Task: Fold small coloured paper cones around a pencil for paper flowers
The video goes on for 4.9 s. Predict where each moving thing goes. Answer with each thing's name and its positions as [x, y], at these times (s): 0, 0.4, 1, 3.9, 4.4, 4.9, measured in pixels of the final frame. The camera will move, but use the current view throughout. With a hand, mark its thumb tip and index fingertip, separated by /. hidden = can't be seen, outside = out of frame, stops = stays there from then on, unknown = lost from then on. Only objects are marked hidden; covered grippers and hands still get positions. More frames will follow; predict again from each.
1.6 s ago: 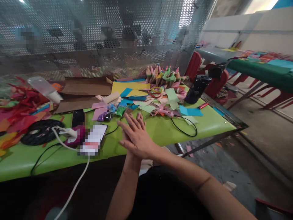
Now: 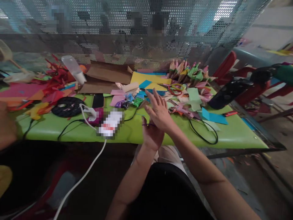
blue and brown paper cone flower: hidden hidden [144, 104] [157, 107] stops
right hand: [143, 106]/[144, 92] [136, 121]/[137, 106] [150, 122]/[148, 120] [163, 111]/[160, 112] [162, 112]/[159, 112] [160, 112]/[160, 110]

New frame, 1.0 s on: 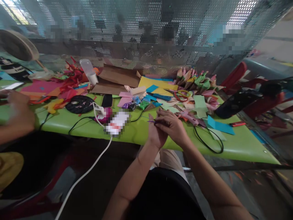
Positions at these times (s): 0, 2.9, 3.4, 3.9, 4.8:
blue and brown paper cone flower: [151, 106] [163, 110] [164, 110] [163, 110] [165, 111]
left hand: [151, 114]/[166, 108] [160, 109]/[161, 109] unknown
right hand: [156, 124]/[153, 122] [168, 115]/[166, 115] [167, 115]/[165, 116] [165, 116]/[166, 114] [167, 114]/[169, 116]

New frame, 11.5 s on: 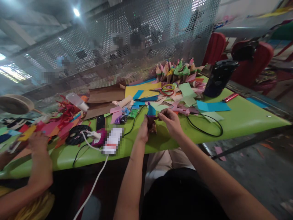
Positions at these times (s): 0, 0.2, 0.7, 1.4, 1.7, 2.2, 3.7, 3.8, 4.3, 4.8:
right hand: [157, 114]/[161, 117] [156, 115]/[160, 117] [153, 116]/[160, 117] [156, 114]/[161, 117] [154, 117]/[158, 116] stops

